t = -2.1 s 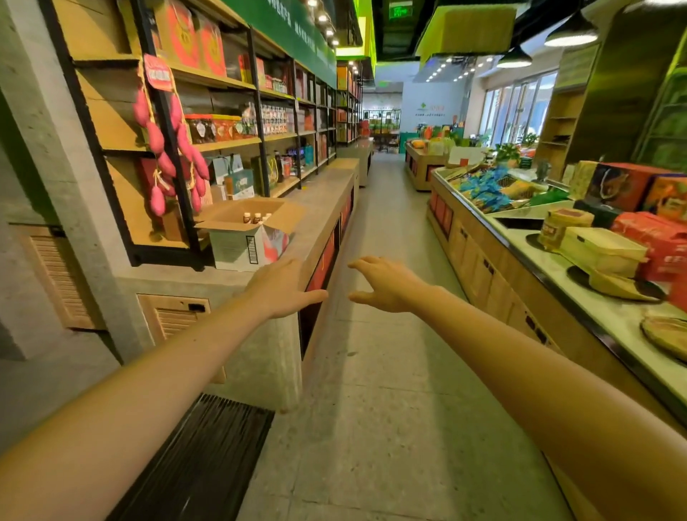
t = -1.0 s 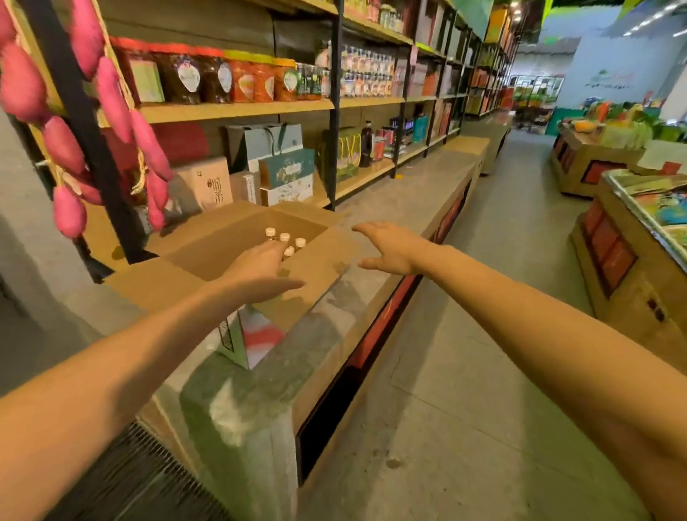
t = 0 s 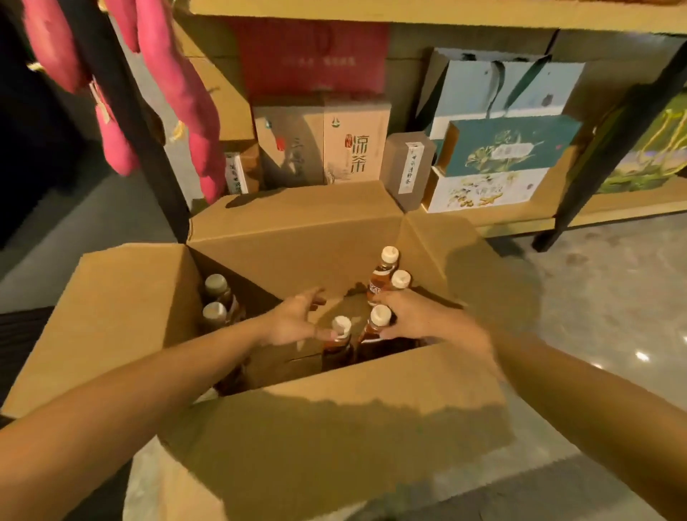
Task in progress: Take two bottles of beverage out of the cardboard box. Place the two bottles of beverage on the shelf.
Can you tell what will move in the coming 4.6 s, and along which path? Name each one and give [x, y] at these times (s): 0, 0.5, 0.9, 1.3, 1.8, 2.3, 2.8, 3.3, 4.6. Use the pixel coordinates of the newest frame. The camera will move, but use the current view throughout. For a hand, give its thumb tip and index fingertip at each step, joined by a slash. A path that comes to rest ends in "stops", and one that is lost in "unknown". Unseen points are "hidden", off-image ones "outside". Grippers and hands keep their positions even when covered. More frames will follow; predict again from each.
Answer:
Nescafe coffee bottle: [338, 344] [340, 344] [328, 335] [310, 312] [156, 277] hidden hidden hidden hidden
Nescafe coffee bottle: [375, 332] [371, 329] [358, 319] [343, 306] [218, 253] hidden hidden hidden hidden
left hand: [339, 336]/[327, 288] [346, 356]/[343, 333] [335, 339]/[331, 326] [315, 297]/[312, 295] [134, 242]/[139, 240] unknown
right hand: [378, 339]/[374, 308] [368, 339]/[358, 316] [346, 324]/[346, 313] [334, 300]/[328, 293] [180, 224]/[183, 224] unknown

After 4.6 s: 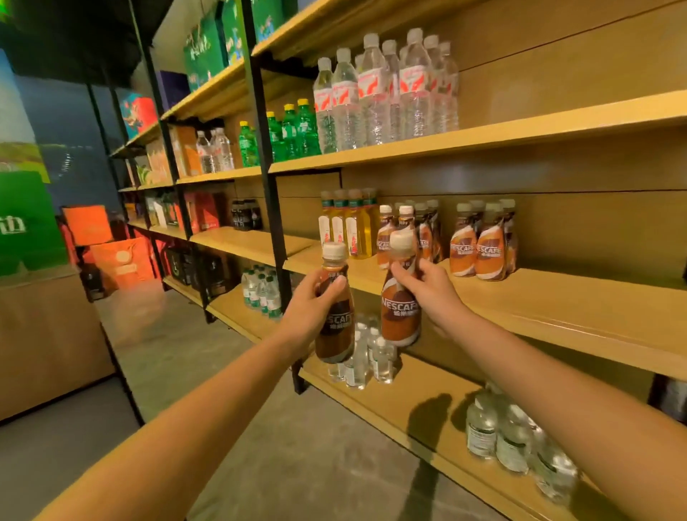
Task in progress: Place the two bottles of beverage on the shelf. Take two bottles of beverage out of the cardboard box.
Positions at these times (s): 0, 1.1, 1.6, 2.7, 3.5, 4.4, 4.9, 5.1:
Nescafe coffee bottle: [334, 305] [433, 241] [439, 241] [430, 239] hidden hidden hidden hidden
Nescafe coffee bottle: [401, 291] [446, 239] [453, 240] [453, 242] hidden hidden hidden hidden
left hand: [345, 273]/[344, 264] [450, 228]/[457, 222] [457, 263]/[455, 246] [561, 303]/[559, 242] unknown
right hand: [393, 263]/[393, 269] [470, 229]/[473, 230] [465, 259]/[501, 252] [578, 309]/[639, 291] unknown

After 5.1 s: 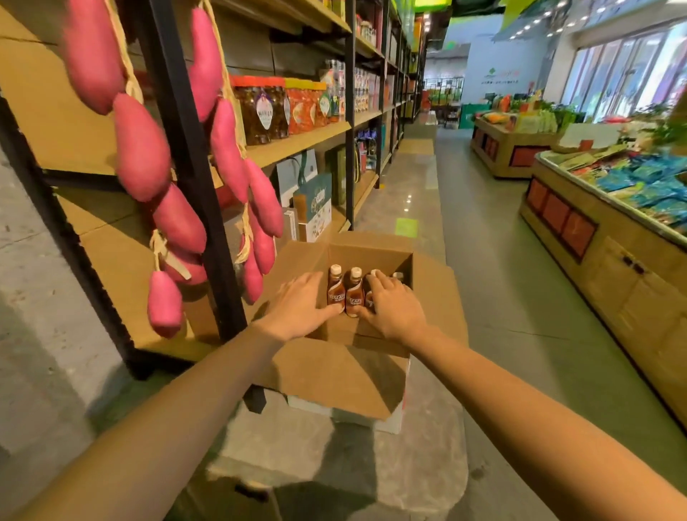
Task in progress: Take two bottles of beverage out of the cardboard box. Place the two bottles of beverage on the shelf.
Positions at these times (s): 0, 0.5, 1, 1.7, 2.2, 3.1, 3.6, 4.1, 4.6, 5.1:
Nescafe coffee bottle: [336, 288] [336, 288] [336, 281] [336, 284] [339, 248] [339, 298] hidden hidden hidden hidden
Nescafe coffee bottle: [354, 292] [354, 292] [357, 283] [354, 285] [360, 251] [401, 272] hidden hidden hidden hidden
left hand: [342, 301]/[326, 270] [347, 286]/[336, 266] [342, 285]/[330, 274] [344, 283]/[337, 279] [348, 245]/[340, 241] [336, 252]/[321, 253] unknown
right hand: [352, 301]/[368, 269] [348, 286]/[360, 275] [351, 286]/[364, 277] [347, 286]/[354, 280] [350, 248]/[360, 243] [357, 248]/[362, 233] unknown

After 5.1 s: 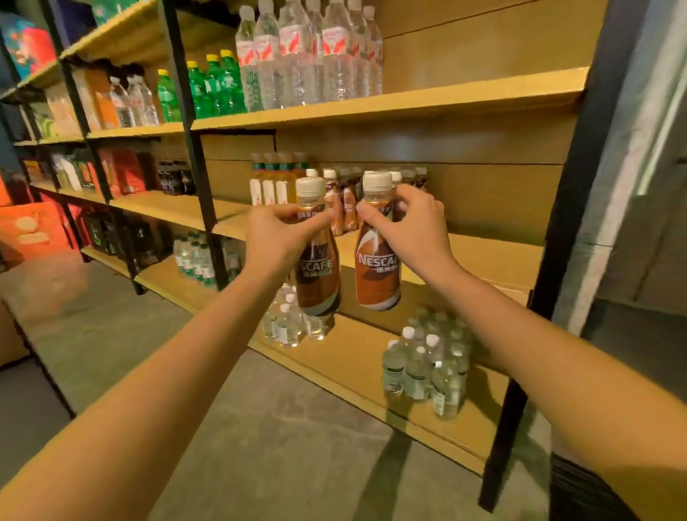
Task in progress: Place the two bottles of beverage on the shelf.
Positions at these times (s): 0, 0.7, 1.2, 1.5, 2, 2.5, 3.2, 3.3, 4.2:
Nescafe coffee bottle: [316, 248] [420, 220] [442, 215] [442, 216] [451, 217] [465, 210] [439, 196] [439, 196] hidden
Nescafe coffee bottle: [378, 243] [444, 213] [461, 213] [460, 213] [470, 214] [485, 207] [454, 194] [454, 194] hidden
left hand: [338, 211]/[325, 212] [438, 195]/[431, 194] [458, 195]/[452, 190] [451, 230]/[444, 217] [456, 247]/[445, 255] [467, 239]/[452, 240] [462, 240]/[453, 217] [477, 242]/[470, 209] unknown
right hand: [359, 200]/[375, 205] [454, 188]/[471, 191] [466, 196]/[486, 195] [461, 233]/[490, 227] [463, 250]/[484, 264] [478, 238]/[503, 243] [461, 244]/[488, 235] [468, 244]/[504, 230] unknown

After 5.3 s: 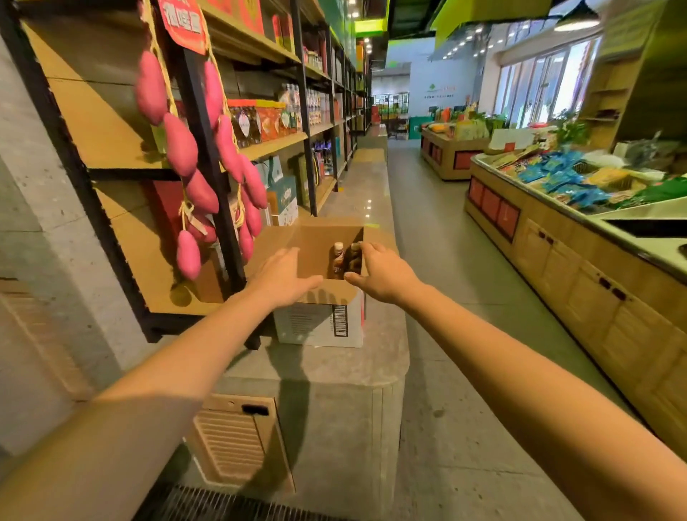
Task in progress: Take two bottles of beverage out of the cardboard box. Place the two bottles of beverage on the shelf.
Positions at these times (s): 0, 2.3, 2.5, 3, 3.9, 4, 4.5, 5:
Nescafe coffee bottle: [338, 260] [340, 261] [336, 257] [322, 209] [323, 208] [319, 232] hidden hidden
Nescafe coffee bottle: [354, 258] [354, 256] [352, 255] [339, 207] [341, 196] [332, 213] hidden hidden
left hand: [327, 273]/[305, 250] [343, 256]/[338, 255] [340, 252]/[334, 251] [326, 197]/[323, 197] [322, 185]/[312, 182] [317, 199]/[307, 197] unknown
right hand: [343, 273]/[355, 247] [349, 254]/[359, 253] [347, 254]/[358, 252] [334, 198]/[343, 196] [324, 180]/[322, 173] [314, 192]/[309, 184] unknown

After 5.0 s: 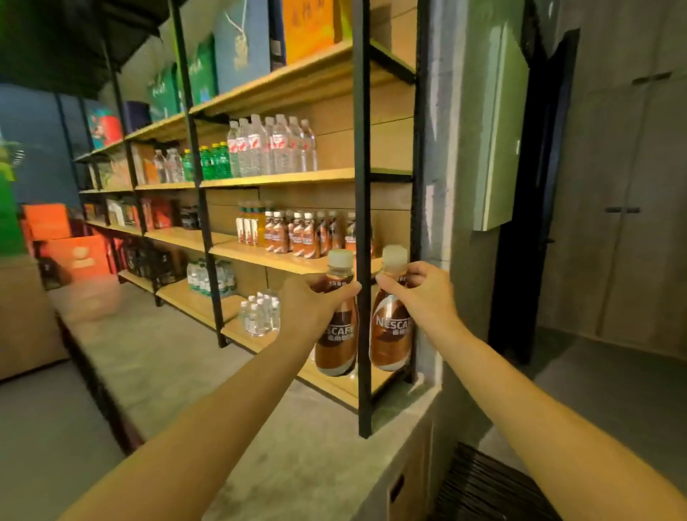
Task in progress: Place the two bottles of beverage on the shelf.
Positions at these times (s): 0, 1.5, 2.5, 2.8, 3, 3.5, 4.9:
Nescafe coffee bottle: [337, 314] [316, 242] [342, 241] [348, 239] [349, 238] [331, 232] hidden
Nescafe coffee bottle: [392, 309] [331, 243] [360, 244] [365, 241] [369, 242] [345, 234] hidden
left hand: [357, 284]/[342, 277] [319, 226]/[318, 226] [338, 255]/[341, 262] [344, 253]/[348, 260] [347, 254]/[347, 262] [329, 252]/[330, 240] unknown
right hand: [377, 278]/[387, 268] [326, 226]/[336, 226] [348, 254]/[363, 261] [349, 251]/[372, 255] [354, 253]/[377, 255] [335, 253]/[356, 242] unknown

